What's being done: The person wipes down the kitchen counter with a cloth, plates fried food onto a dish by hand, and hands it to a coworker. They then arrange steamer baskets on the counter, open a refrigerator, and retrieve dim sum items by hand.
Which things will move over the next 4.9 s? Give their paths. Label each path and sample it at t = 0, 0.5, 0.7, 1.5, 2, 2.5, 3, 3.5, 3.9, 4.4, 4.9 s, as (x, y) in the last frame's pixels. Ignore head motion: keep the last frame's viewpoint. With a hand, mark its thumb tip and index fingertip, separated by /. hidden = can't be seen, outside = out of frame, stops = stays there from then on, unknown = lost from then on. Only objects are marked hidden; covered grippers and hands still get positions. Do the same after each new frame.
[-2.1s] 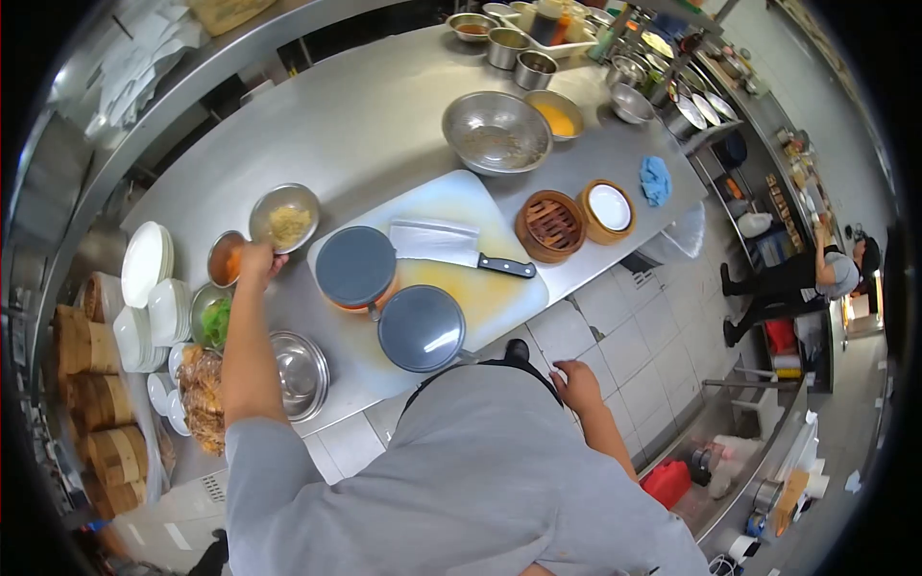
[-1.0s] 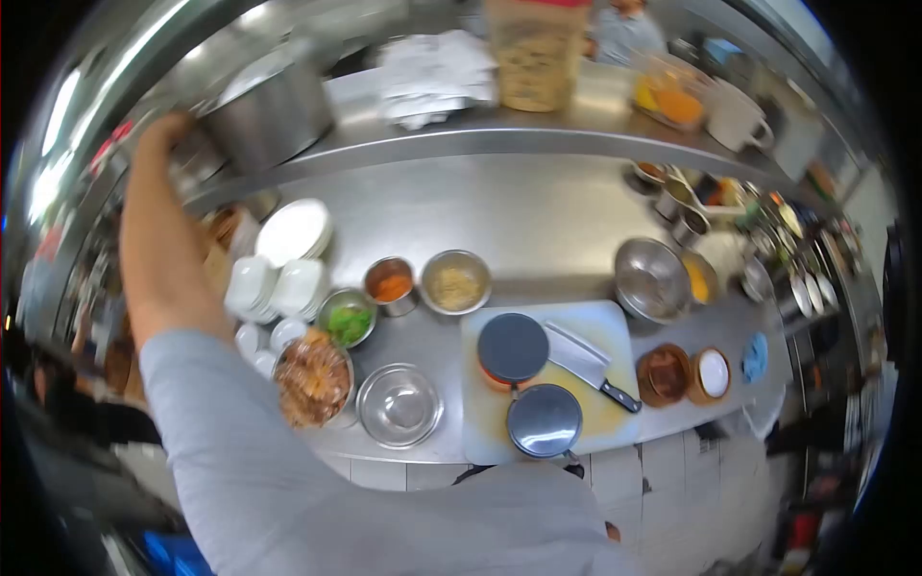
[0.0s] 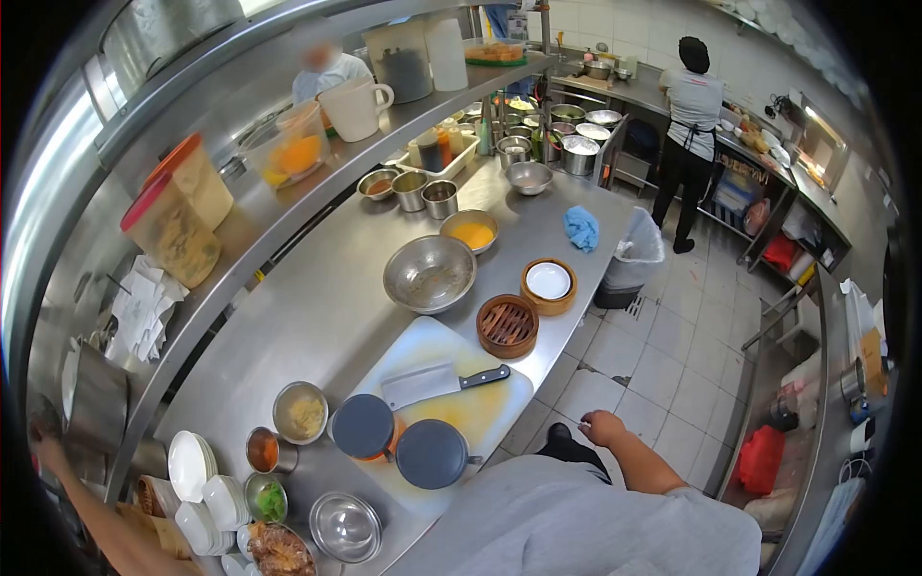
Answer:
perforated metal steamer plate: (45, 418) (235, 449) (521, 375) (524, 310) (516, 312) (521, 309) (513, 324) (514, 326) (511, 331) (511, 331) hidden
bamboo steamer basket with white dish: (547, 285) (547, 285) (547, 285) (547, 285) (547, 280) (557, 285) (560, 284) (556, 282) (555, 289) (564, 349) hidden
left hand: (44, 414)/(37, 410) (236, 458)/(224, 449) (504, 381)/(501, 375) (562, 356)/(548, 335) (555, 376)/(538, 364) (557, 319)/(528, 294) (556, 325)/(521, 305) (560, 333)/(533, 308) (535, 432)/(514, 422) outside outside
right hand: (581, 424)/(585, 419) (525, 358)/(516, 349) (524, 379)/(504, 364) (536, 319)/(526, 293) (560, 305)/(553, 286) (559, 304)/(557, 285) (553, 311)/(545, 281) (550, 310)/(547, 291) (546, 317)/(538, 289) (517, 385)/(507, 358) outside

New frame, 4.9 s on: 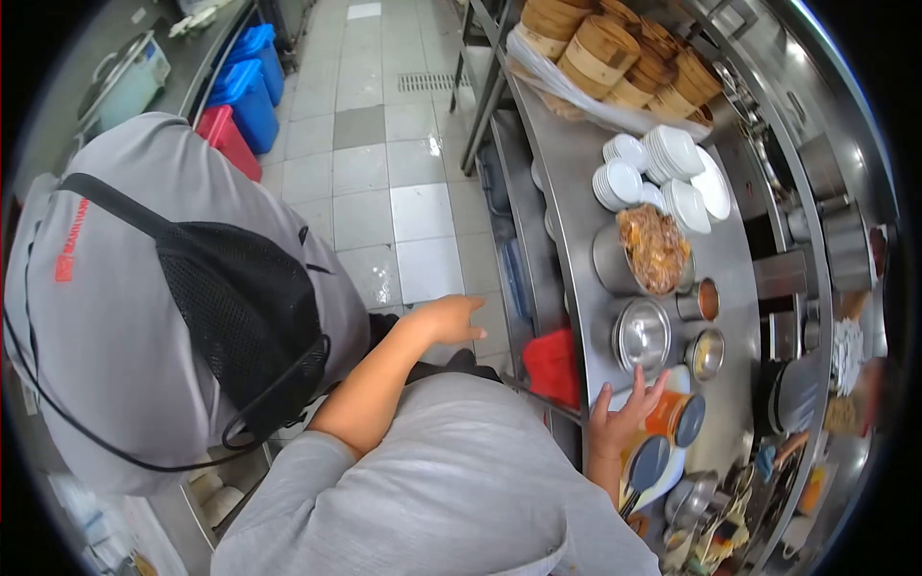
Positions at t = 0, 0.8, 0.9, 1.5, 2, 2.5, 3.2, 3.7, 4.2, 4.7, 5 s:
left hand: (482, 332)/(479, 298) (370, 228)/(364, 241) (360, 205)/(353, 217) (316, 127)/(311, 133) (310, 72)/(305, 80) (288, 6)/(288, 7) outside outside outside stops
right hand: (613, 384)/(643, 364) (508, 143)/(507, 129) (485, 102)/(483, 91) (418, 11)/(420, 11) outside (407, 1)/(411, 6) outside outside outside outside outside

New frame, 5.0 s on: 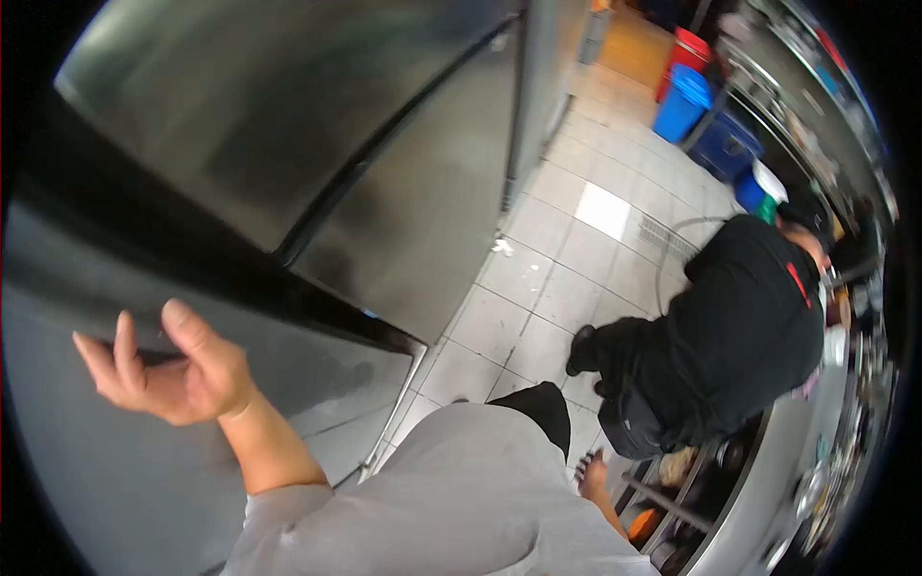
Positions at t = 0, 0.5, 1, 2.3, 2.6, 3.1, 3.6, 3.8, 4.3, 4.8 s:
grey refrigerator door: (173, 418) (135, 495) outside outside outside outside outside stops
handful of yellow dim sum rolls: hidden hidden (220, 451) (220, 451) (225, 442) (219, 449) (257, 529) outside (351, 575) (301, 544)
left hand: (160, 296)/(117, 314) (141, 357)/(118, 349) unknown
right hand: (601, 444)/(584, 449) (490, 309)/(491, 302) (548, 341)/(555, 330) (216, 472)/(194, 452) (220, 440)/(202, 432) (219, 447)/(203, 449) (265, 535)/(245, 532) outside (223, 472)/(213, 470) (286, 526)/(284, 513)

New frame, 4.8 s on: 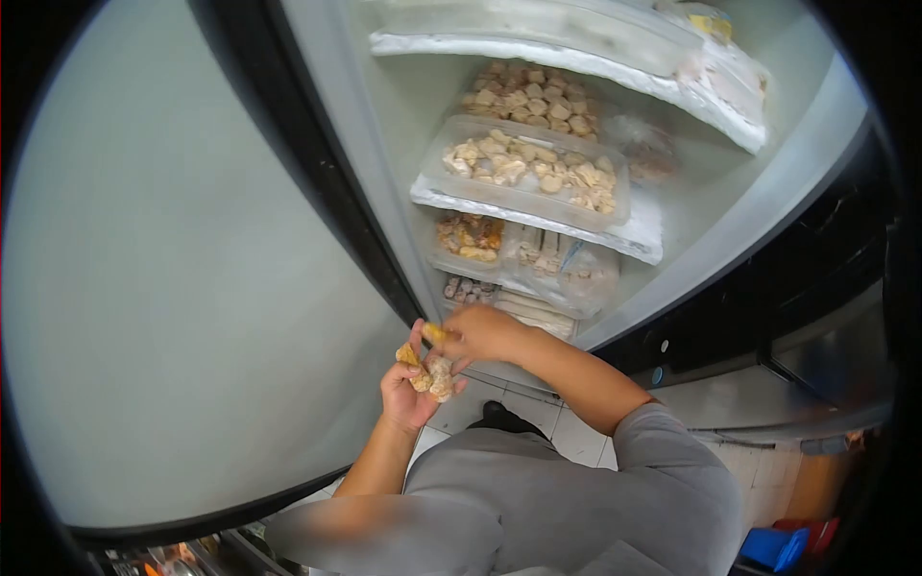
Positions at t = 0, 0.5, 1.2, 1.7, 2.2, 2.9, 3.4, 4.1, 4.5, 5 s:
handful of yellow dim sum rolls: (429, 367) (452, 382) (435, 402) (421, 408) (402, 418) (402, 402) (374, 405) (387, 380) (384, 390) (373, 394)
handful of pale dumplings: (536, 98) (536, 98) (526, 97) (525, 94) (538, 98) (523, 98) (533, 98) (409, 366) (412, 371) (395, 375)
left hand: (415, 365)/(423, 319) (413, 350)/(449, 340) (400, 376)/(422, 365) (386, 388)/(407, 374) (365, 401)/(378, 385) (364, 385)/(383, 367) (315, 403)/(342, 368) (358, 371)/(392, 336) (366, 385)/(388, 342) (347, 387)/(370, 344)
right hand: (446, 345)/(453, 334) (518, 107)/(517, 75) (523, 113)/(509, 80) (528, 123)/(514, 87) (532, 111)/(535, 76) (516, 115)/(513, 79) (521, 115)/(527, 109) (396, 412)/(380, 378) (396, 384)/(378, 353) (387, 404)/(367, 377)

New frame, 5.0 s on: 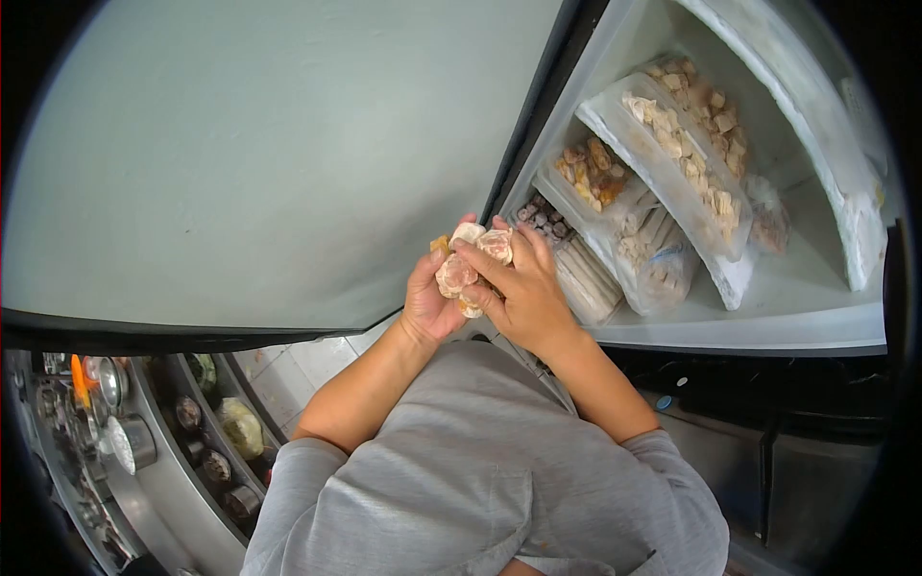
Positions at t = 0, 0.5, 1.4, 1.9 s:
handful of yellow dim sum rolls: (449, 264) (471, 283) (415, 354) (410, 349)
handful of pale dumplings: (474, 258) (483, 265) (406, 341) (401, 338)
clear plastic bag of pink dim sum: (766, 216) (766, 216) (623, 154) (552, 252)
left hand: (437, 241)/(474, 213) (437, 256)/(482, 208) (378, 368)/(369, 310) (382, 358)/(372, 305)
right hand: (472, 281)/(471, 242) (549, 229)/(553, 195) (620, 169)/(621, 160) (563, 276)/(555, 265)

